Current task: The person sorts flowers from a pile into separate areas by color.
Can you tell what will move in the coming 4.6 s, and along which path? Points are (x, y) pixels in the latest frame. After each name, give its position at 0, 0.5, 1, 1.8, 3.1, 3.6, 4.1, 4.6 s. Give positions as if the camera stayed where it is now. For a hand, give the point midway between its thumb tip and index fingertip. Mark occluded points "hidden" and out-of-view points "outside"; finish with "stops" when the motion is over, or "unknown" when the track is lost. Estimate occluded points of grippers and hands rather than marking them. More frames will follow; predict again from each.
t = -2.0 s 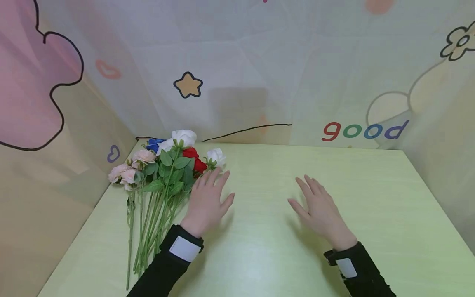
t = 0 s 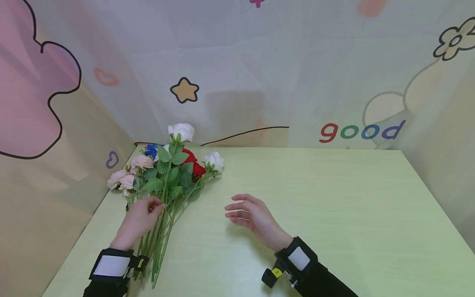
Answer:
white rose: (169, 169) (176, 152) (210, 148) (256, 162) (280, 177) (306, 185) (347, 187) (383, 189)
left hand: (172, 202) (182, 187) (216, 185) (266, 194) (276, 195) (266, 195) (260, 195) (255, 195)
right hand: (239, 197) (253, 194) (268, 195) (275, 212) (278, 226) (304, 231) (343, 230) (378, 230)

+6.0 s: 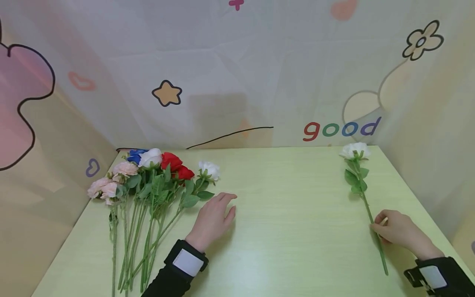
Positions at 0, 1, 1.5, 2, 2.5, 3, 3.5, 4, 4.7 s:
white rose: (143, 191) (143, 191) (143, 191) (143, 191) (143, 191) (143, 191) (143, 191) (149, 191) (156, 185)
left hand: (240, 198) (235, 198) (227, 197) (206, 199) (181, 206) (170, 214) (166, 214) (163, 216) (165, 207)
right hand: (367, 220) (371, 220) (345, 198) (300, 188) (264, 188) (243, 200) (238, 205) stops

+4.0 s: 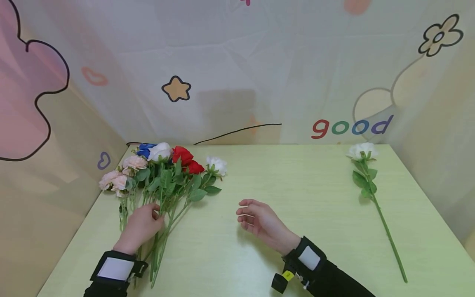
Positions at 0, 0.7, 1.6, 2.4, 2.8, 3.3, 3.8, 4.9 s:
white rose: (157, 185) (165, 179) (202, 156) (243, 153) (246, 157) (249, 164) (251, 165) (279, 172)
left hand: (171, 209) (173, 201) (203, 182) (249, 178) (252, 179) (257, 184) (260, 186) (249, 190)
right hand: (243, 203) (246, 204) (259, 195) (270, 195) (262, 202) (256, 211) (258, 215) (287, 218)

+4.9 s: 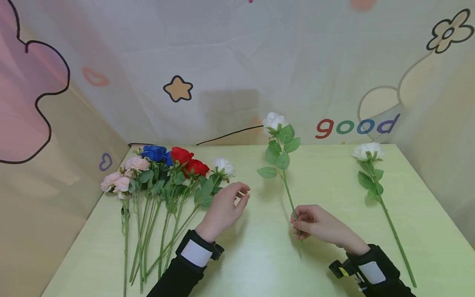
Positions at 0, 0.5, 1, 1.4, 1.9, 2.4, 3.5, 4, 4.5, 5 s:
white rose: (284, 173) (329, 175) (370, 177) (373, 194) (369, 197) (367, 196) (374, 194) stops
left hand: (253, 191) (242, 193) (241, 196) (242, 197) (242, 196) (244, 197) (244, 199) (244, 199) (235, 196) (221, 196)
right hand: (292, 220) (340, 220) (381, 222) (389, 231) (386, 226) (375, 213) (380, 212) (382, 210) (361, 195) (311, 186)

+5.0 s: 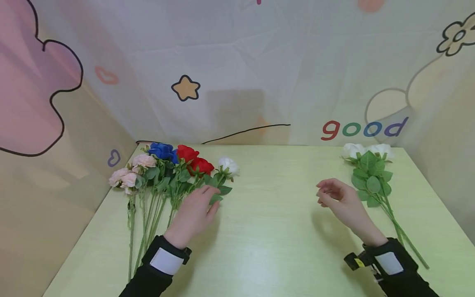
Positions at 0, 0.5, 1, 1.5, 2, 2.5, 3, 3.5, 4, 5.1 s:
red rose: (177, 188) (177, 188) (177, 188) (177, 188) (177, 188) (182, 186) (178, 182) (181, 166) (211, 160) (271, 174)
left hand: (224, 195) (207, 196) (194, 201) (184, 207) (181, 213) (183, 208) (183, 203) (187, 190) (215, 188) (271, 201)
right hand: (315, 187) (276, 187) (250, 191) (235, 203) (233, 205) (234, 204) (237, 205) (244, 201) (262, 194) (274, 184)

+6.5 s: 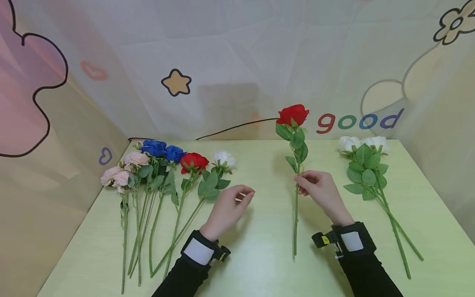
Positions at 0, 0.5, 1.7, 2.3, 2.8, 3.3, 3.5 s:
red rose: (298, 168) (308, 173) (314, 185) stops
right hand: (293, 176) (306, 179) (316, 186) (317, 200) (316, 199) stops

